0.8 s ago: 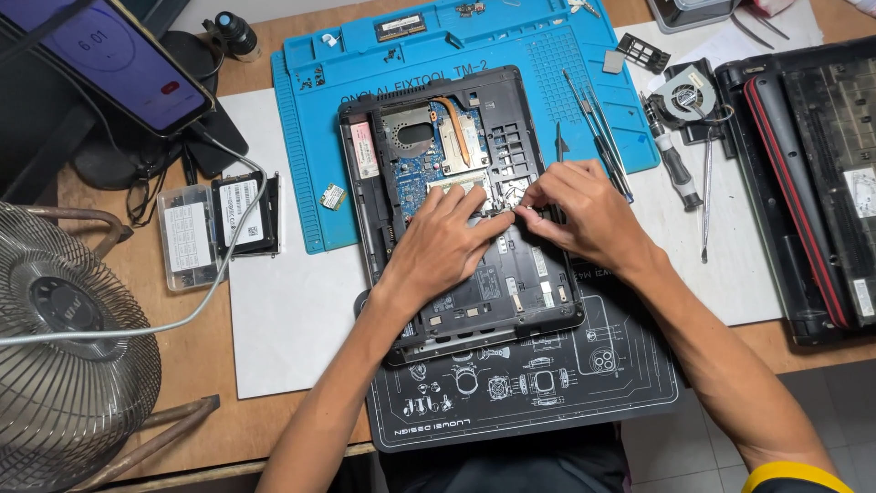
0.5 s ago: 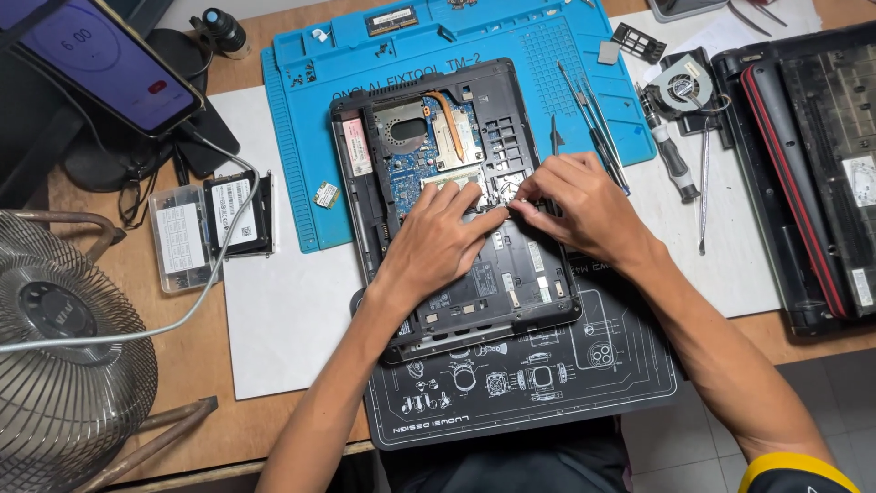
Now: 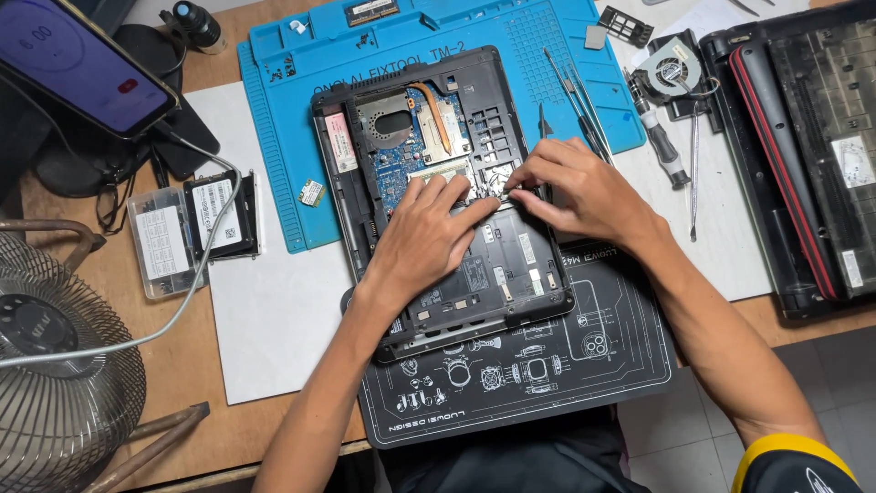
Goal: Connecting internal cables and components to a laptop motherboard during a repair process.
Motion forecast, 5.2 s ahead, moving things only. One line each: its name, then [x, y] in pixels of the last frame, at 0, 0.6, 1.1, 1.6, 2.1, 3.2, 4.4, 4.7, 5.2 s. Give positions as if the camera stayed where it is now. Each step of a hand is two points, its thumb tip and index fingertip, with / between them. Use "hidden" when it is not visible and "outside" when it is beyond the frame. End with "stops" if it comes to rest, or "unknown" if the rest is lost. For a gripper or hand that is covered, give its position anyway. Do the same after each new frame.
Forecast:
right hand: [514, 192]/[517, 185] [513, 197]/[511, 195] [515, 201]/[516, 199] [510, 208]/[511, 201] [535, 197]/[541, 191] [519, 196]/[525, 193] [517, 207]/[521, 213] [518, 200]/[533, 204] [537, 189]/[533, 193]

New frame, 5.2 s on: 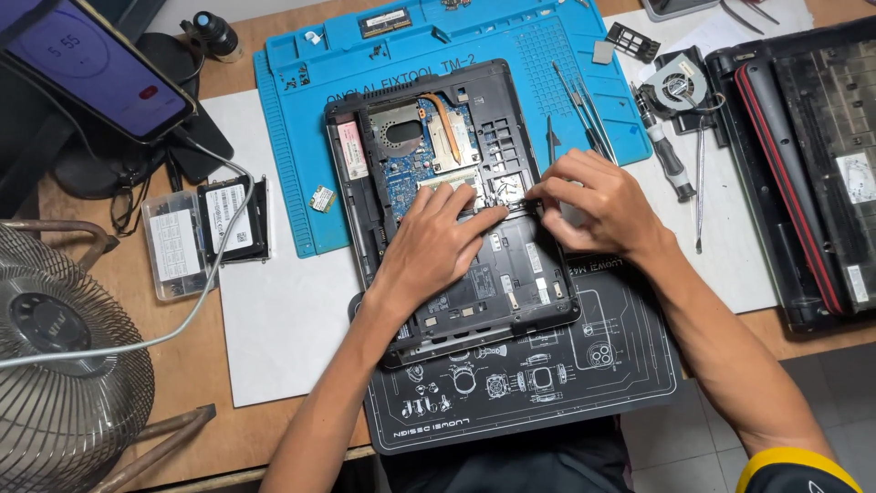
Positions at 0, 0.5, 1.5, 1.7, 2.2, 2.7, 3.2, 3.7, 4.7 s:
small wireless card with white label: [322, 199] [322, 199] [322, 199] [322, 199] [322, 197] [322, 196] [322, 195] [317, 187] [343, 191]
left hand: [482, 228]/[502, 215] [476, 225]/[494, 216] [452, 207]/[471, 203] [417, 188]/[441, 181] [322, 200]/[323, 182] [319, 203]/[325, 187] [321, 198]/[313, 179] [314, 185]/[316, 200] [345, 191]/[347, 198]
right hand: [545, 199]/[541, 203] [547, 201]/[540, 206] [536, 198]/[522, 193] [534, 196]/[525, 190] [535, 194]/[524, 188] [536, 192]/[526, 188] [539, 190]/[529, 186] [556, 164]/[543, 149] [537, 174]/[532, 162]

